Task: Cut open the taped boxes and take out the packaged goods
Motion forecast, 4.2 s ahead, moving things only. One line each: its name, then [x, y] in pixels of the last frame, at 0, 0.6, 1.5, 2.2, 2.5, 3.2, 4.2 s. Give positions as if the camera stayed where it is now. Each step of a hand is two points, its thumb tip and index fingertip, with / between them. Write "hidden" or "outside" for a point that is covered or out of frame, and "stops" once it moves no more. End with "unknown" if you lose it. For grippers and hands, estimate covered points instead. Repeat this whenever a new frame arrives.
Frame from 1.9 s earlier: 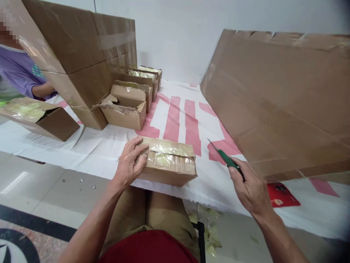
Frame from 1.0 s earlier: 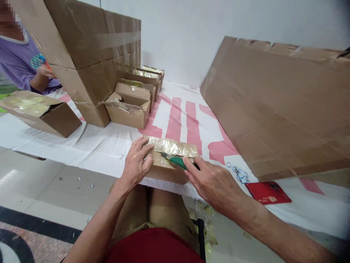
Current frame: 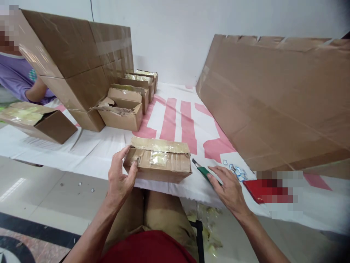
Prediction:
green utility knife: [206, 172] [208, 175] [211, 180] stops
small taped cardboard box: [160, 159] [151, 159] [159, 164] [157, 156] [157, 156] [160, 149] [168, 131]
clear and red rice cracker bag: hidden [154, 155] [154, 155] [152, 155] [152, 155] [209, 88] [153, 174]
left hand: [134, 162]/[128, 147] [128, 172]/[130, 180] [127, 176]/[130, 184] [145, 172]/[138, 163] [143, 173]/[137, 168] [145, 163]/[136, 152] [133, 168]/[132, 152]
right hand: [210, 174]/[206, 168] [177, 164]/[167, 165] [166, 137]/[165, 134] [168, 155]/[163, 149] [168, 151]/[165, 150] [230, 113]/[235, 119] [181, 151]/[178, 132]

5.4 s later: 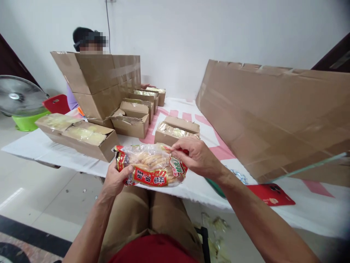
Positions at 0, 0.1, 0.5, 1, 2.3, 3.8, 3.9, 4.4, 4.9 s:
small taped cardboard box: [177, 133] [177, 133] [177, 133] [177, 133] [177, 133] [194, 128] [198, 128] [203, 131] [190, 136]
clear and red rice cracker bag: [151, 166] [150, 166] [140, 174] [174, 145] [129, 129] [144, 109] stops
left hand: [133, 165]/[132, 156] [132, 167]/[129, 158] [127, 189]/[116, 176] [143, 154]/[139, 143] [137, 145]/[126, 136] [173, 124]/[170, 124] [174, 124]/[170, 122] [175, 141]/[173, 132] [167, 143]/[162, 133]
right hand: [173, 151]/[170, 156] [169, 155]/[166, 149] [184, 183]/[190, 139] [184, 160]/[184, 154] [148, 154]/[146, 148] [158, 167]/[153, 165] [166, 172]/[160, 170] [199, 148]/[214, 130] [196, 153]/[199, 134]

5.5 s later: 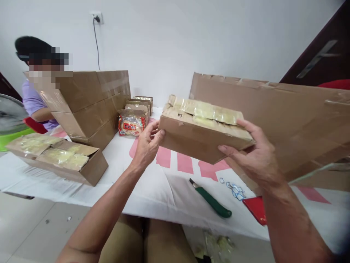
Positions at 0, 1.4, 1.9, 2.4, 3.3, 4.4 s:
green utility knife: [211, 199] [211, 199] [211, 199] [214, 193] [220, 179] [199, 167]
small taped cardboard box: [203, 130] [119, 134] stops
small taped cardboard box: [75, 161] [75, 161] [77, 157] [111, 170] [162, 176] [160, 176]
left hand: [166, 129]/[167, 121] [114, 167]/[115, 159] [70, 193]/[71, 186] [81, 192]/[79, 184] [141, 173]/[145, 165] [141, 173]/[143, 163]
right hand: [219, 143]/[234, 122] [118, 155]/[120, 143] [85, 171]/[95, 141] [136, 181]/[128, 154] [222, 181]/[214, 175] [201, 167]/[197, 169]

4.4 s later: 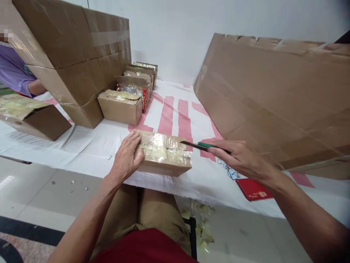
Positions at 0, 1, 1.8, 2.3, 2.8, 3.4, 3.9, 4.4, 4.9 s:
green utility knife: [207, 147] hidden hidden [211, 175] stops
small taped cardboard box: [161, 153] [159, 156] [161, 151] [162, 144] [173, 134] stops
red snack packet: hidden [154, 154] [157, 149] [189, 130] [190, 147] [147, 133] [169, 74] [156, 83] [111, 129]
left hand: [141, 149]/[144, 138] [136, 170]/[146, 169] unknown
right hand: [209, 147]/[202, 149] [167, 162]/[160, 158] [166, 144]/[166, 150] [199, 124]/[201, 131] [202, 136]/[204, 140] [177, 139]/[180, 125] [193, 75]/[193, 76] [181, 92]/[187, 79] [130, 137]/[129, 129]

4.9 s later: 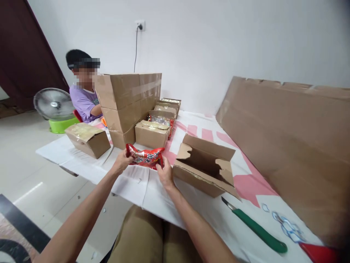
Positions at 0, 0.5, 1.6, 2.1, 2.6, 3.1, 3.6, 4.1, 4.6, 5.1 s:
small taped cardboard box: [205, 167] [205, 167] [205, 168] [201, 180] [187, 179] [146, 150] [147, 148] [151, 140] [152, 141] [158, 134]
red snack packet: [145, 156] [149, 144] [157, 143] [157, 143] [157, 143] [157, 143] hidden hidden hidden hidden
left hand: [138, 157]/[134, 154] [140, 147]/[137, 139] [189, 168]/[183, 161] [178, 175]/[172, 163] [164, 174]/[160, 165] [144, 170]/[136, 158] [158, 161]/[142, 152] [160, 152]/[146, 142] [158, 153]/[147, 144] [161, 147]/[154, 138]
right hand: [158, 165]/[158, 156] [158, 151]/[160, 147] [235, 195]/[235, 188] [234, 163]/[223, 158] [201, 191]/[201, 171] [155, 159]/[157, 145] [159, 156]/[168, 139] [163, 163]/[167, 152] [166, 161]/[170, 151] [167, 145]/[169, 136]

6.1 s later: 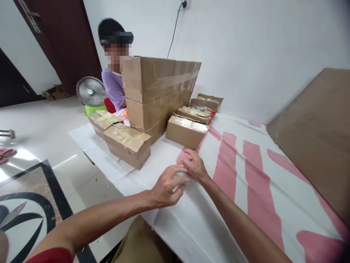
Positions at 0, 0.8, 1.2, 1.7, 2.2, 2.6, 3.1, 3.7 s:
green utility knife: outside outside outside outside [240, 224] [288, 261] outside hidden
small taped cardboard box: [128, 145] [171, 182] [217, 225] [226, 231] [225, 233] [225, 229] [224, 231] [226, 241]
left hand: [182, 183]/[191, 180] [145, 175]/[143, 172] [191, 221]/[181, 198] [201, 211]/[202, 198] [196, 212]/[200, 192] [194, 212]/[197, 192] [199, 222]/[190, 193] [197, 239]/[190, 234]
right hand: [181, 157]/[181, 150] [197, 214]/[200, 173] outside outside [248, 231]/[243, 231] outside outside outside

